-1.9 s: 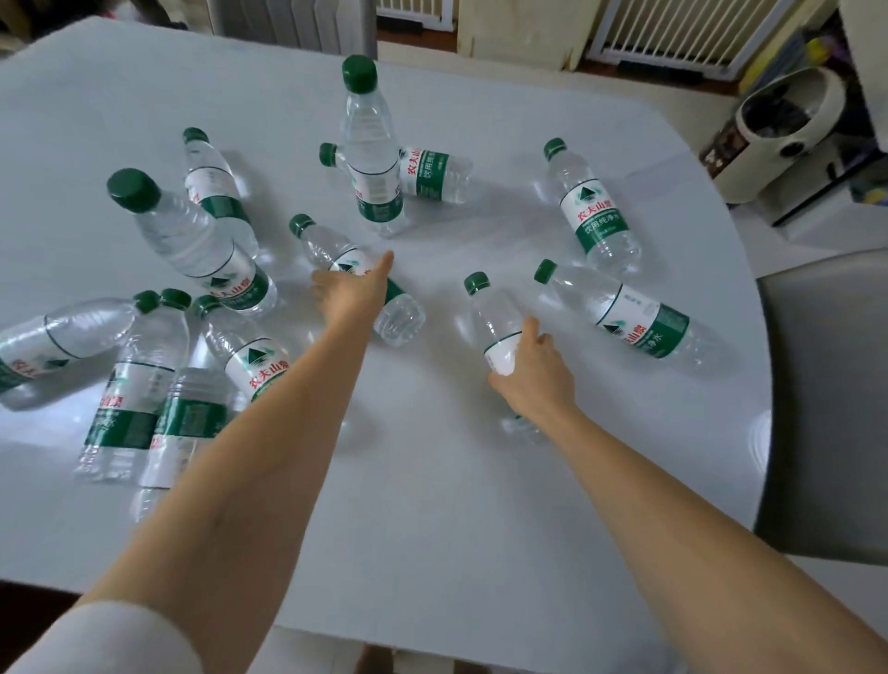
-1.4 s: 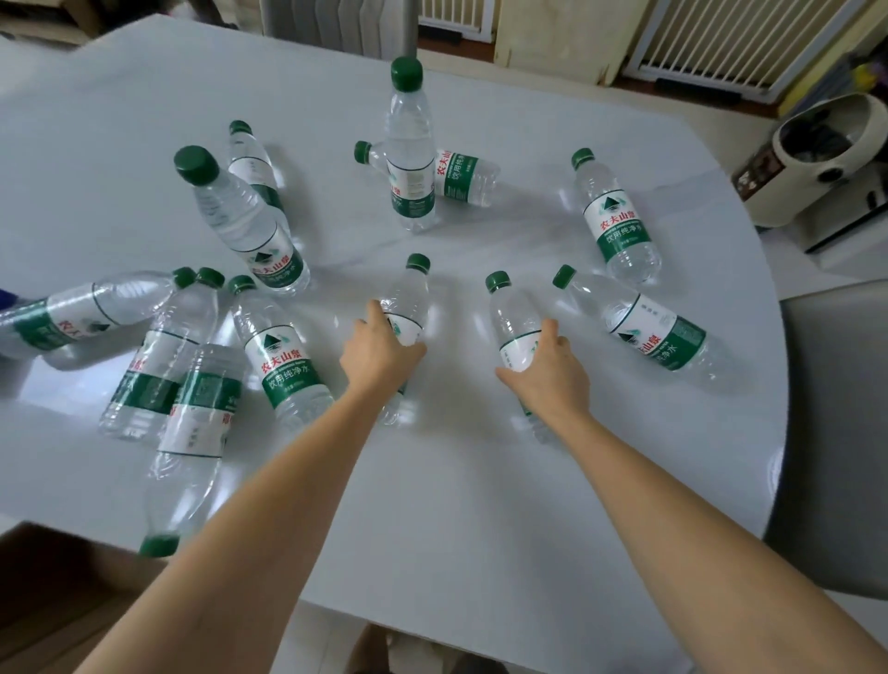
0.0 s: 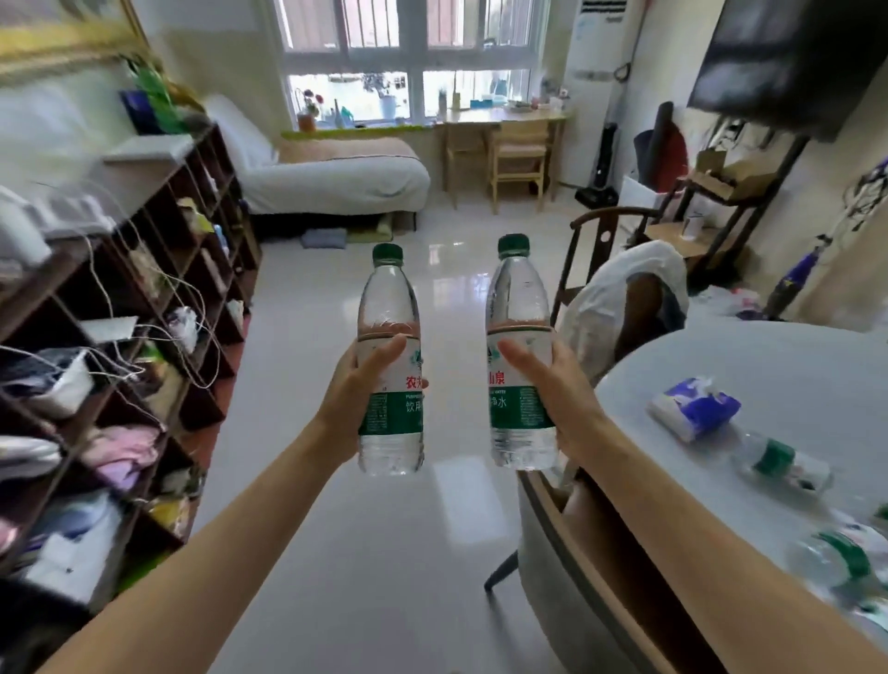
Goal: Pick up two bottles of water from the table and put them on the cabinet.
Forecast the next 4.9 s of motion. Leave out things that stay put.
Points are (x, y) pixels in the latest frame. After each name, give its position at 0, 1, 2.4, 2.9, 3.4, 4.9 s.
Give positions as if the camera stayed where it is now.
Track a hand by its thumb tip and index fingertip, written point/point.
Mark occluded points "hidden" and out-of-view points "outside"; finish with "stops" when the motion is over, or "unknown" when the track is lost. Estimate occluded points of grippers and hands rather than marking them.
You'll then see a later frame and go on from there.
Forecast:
green-capped water bottle: (390, 367) (253, 152) (220, 91) (173, 91) (134, 100) (119, 108)
green-capped water bottle: (519, 360) (304, 144) (249, 83) (196, 86) (148, 96) (126, 106)
left hand: (410, 347)/(416, 343) (262, 139)/(262, 145) (224, 86)/(216, 86) (171, 89)/(160, 87) (137, 104)/(119, 101) (130, 124)/(111, 116)
right hand: (491, 343)/(503, 332) (293, 145)/(303, 138) (242, 85)/(245, 83) (190, 89)/(189, 88) (145, 102)/(140, 99) (135, 121)/(119, 114)

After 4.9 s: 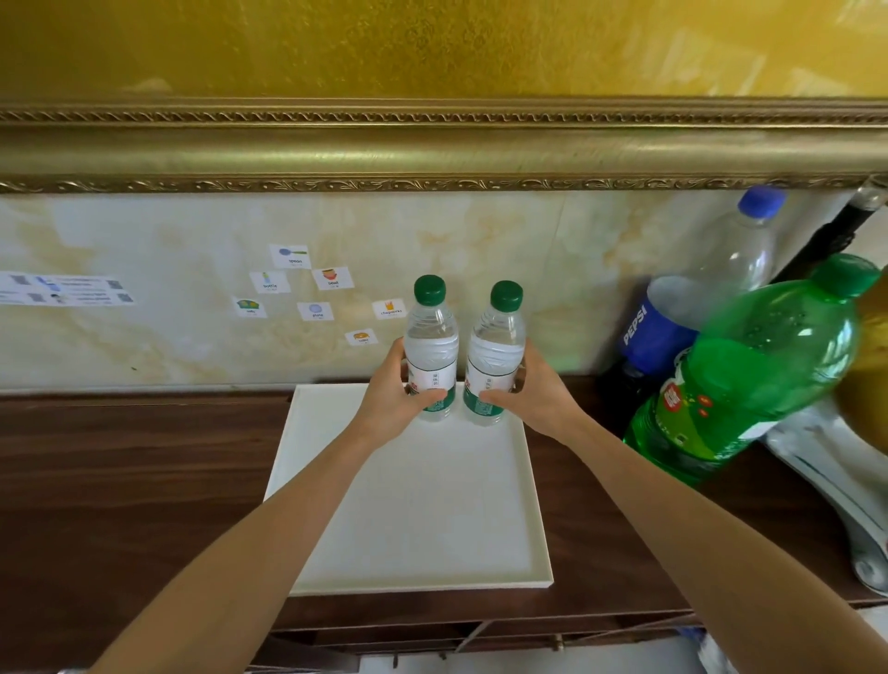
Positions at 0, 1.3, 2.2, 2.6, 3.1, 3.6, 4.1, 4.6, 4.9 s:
left hand: (444, 393)/(427, 343) (346, 441)/(342, 421) unknown
right hand: (479, 395)/(497, 342) (483, 422)/(485, 397) unknown

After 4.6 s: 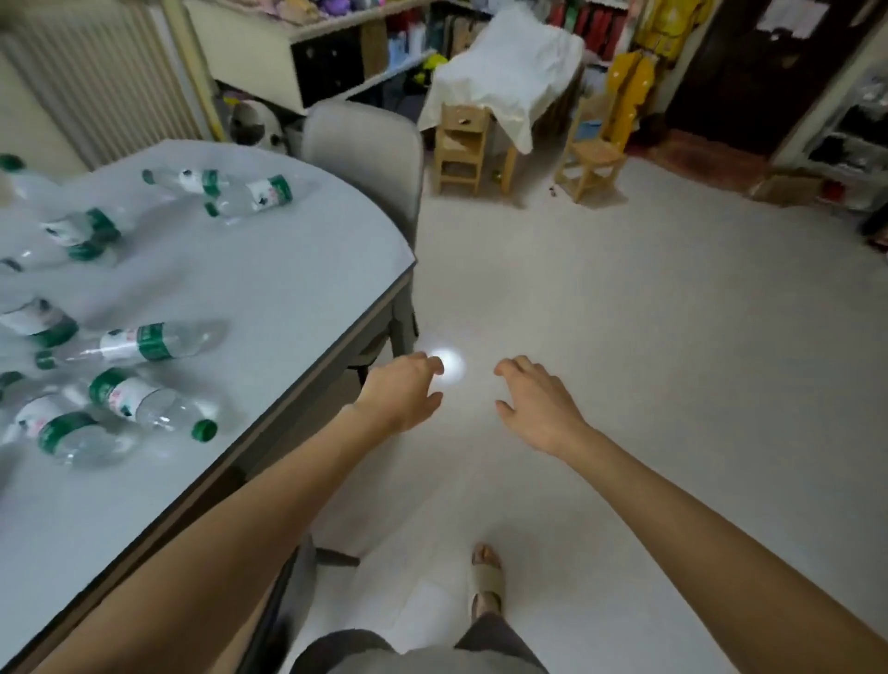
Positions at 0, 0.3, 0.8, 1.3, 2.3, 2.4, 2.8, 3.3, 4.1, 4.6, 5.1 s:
green-capped water bottle: (143, 402) (143, 402) (143, 402) (143, 406) (231, 361) (225, 358) (217, 370) (192, 381) outside outside hidden
green-capped water bottle: (132, 343) (132, 343) (132, 343) (119, 351) (222, 303) (221, 302) (219, 299) (191, 302) outside outside hidden
left hand: (440, 389)/(440, 372) (302, 358)/(292, 344) (158, 389)/(108, 380) (140, 376)/(61, 393) (238, 362)/(253, 346) (224, 362)/(243, 330) (219, 334)/(158, 366) (165, 345)/(163, 377) outside outside unknown
right hand: (500, 395)/(498, 368) (377, 322)/(368, 306) (210, 324)/(191, 309) (129, 363)/(100, 337) (235, 308)/(213, 291) (235, 308)/(213, 291) (228, 314)/(218, 287) (186, 309)/(181, 311) outside unknown

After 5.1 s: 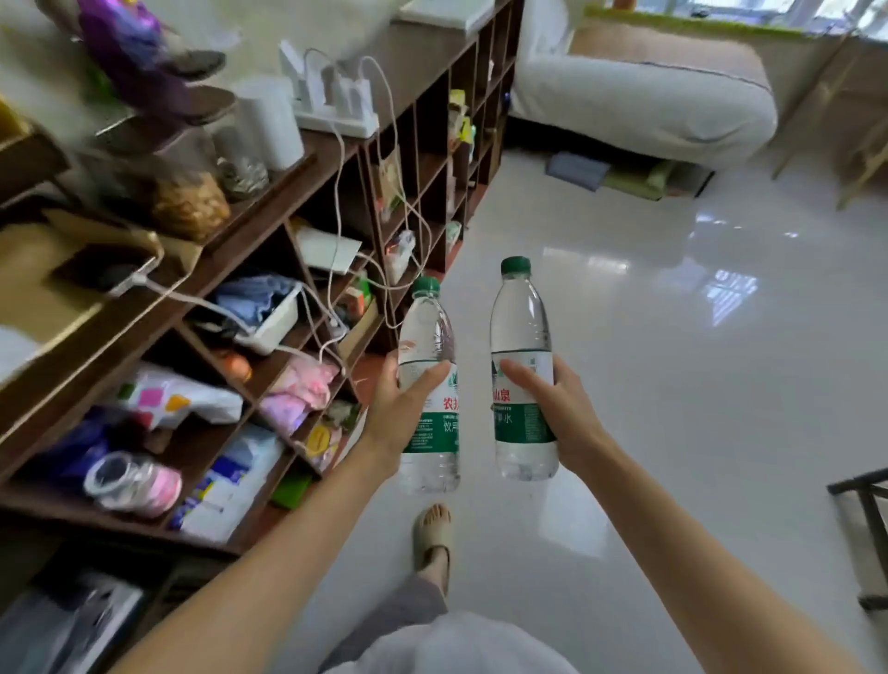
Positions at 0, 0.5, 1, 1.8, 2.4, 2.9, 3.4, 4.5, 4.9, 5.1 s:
green-capped water bottle: (427, 391) (529, 150) (545, 27) outside outside outside stops
green-capped water bottle: (523, 375) (597, 143) (592, 24) outside outside outside outside stops
left hand: (447, 368)/(431, 351) (544, 149)/(531, 145) (555, 26)/(542, 27) outside outside outside stops
right hand: (500, 366)/(505, 356) (584, 150)/(585, 162) (580, 32)/(581, 43) outside outside outside outside stops

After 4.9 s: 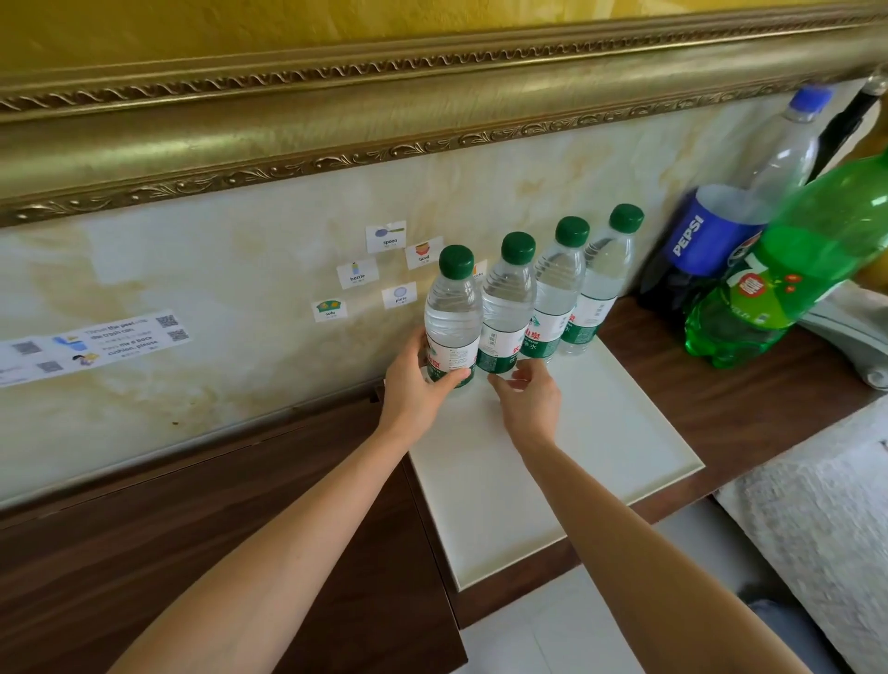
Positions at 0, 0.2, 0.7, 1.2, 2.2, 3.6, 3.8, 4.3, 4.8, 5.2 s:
left hand: (468, 372)/(436, 325) (464, 376)/(435, 330) (358, 559)/(340, 538) unknown
right hand: (493, 374)/(514, 367) (498, 373)/(513, 370) (430, 465)/(422, 453) outside unknown

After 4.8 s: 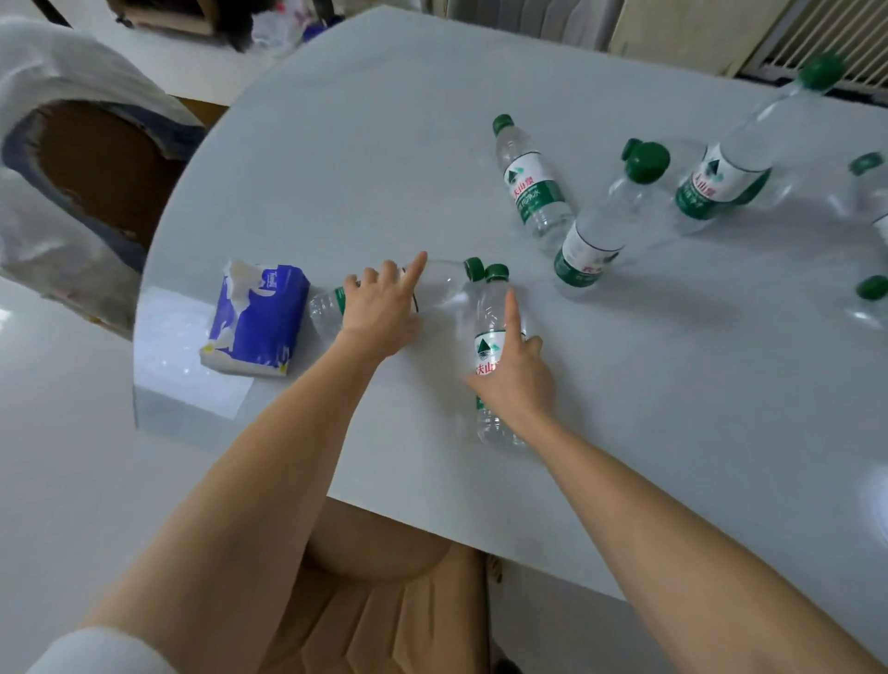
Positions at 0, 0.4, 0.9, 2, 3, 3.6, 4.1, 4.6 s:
green-capped water bottle: (393, 296) (402, 350) (337, 472) outside hidden hidden hidden hidden
green-capped water bottle: (497, 357) (499, 355) (486, 454) outside hidden hidden hidden hidden
left hand: (415, 313)/(418, 252) (429, 358)/(407, 307) (368, 449)/(341, 423) outside unknown
right hand: (471, 374)/(515, 294) (478, 371)/(521, 294) (456, 481)/(475, 436) outside unknown

